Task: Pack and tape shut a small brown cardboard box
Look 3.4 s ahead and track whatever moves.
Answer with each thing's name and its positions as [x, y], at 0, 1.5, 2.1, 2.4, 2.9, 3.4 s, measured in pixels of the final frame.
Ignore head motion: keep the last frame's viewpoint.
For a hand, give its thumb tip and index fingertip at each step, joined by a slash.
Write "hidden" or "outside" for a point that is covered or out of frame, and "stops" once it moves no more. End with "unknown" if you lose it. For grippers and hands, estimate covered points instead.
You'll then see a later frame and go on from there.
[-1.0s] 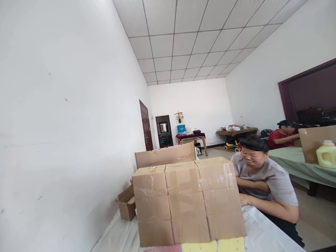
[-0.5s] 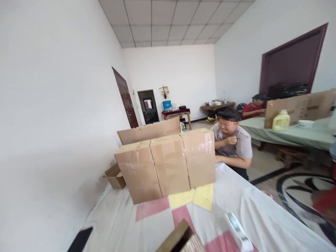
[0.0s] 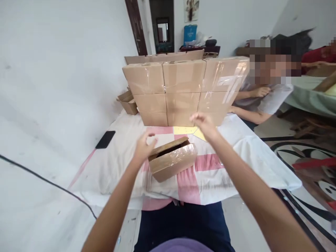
left hand: [157, 137]/[155, 133] [171, 161]/[173, 157] [172, 161]/[175, 157] [171, 162]/[175, 158] [171, 162]/[174, 158] [171, 166]/[177, 163]
right hand: [189, 120]/[188, 123] [173, 149]/[173, 153] [174, 148]/[173, 153] [173, 150]/[174, 154] [173, 149]/[177, 147] [188, 149]/[195, 148]

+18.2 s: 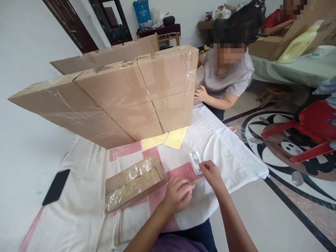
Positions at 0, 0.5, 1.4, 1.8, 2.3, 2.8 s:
left hand: [189, 190]/[194, 187] [202, 174]/[194, 152] [202, 172]/[196, 154] [200, 175]/[204, 169] [199, 175]/[204, 175] [196, 173]/[204, 171]
right hand: [200, 164]/[201, 168] [201, 164]/[202, 170] [202, 172]/[202, 178] [204, 173]/[204, 179] stops

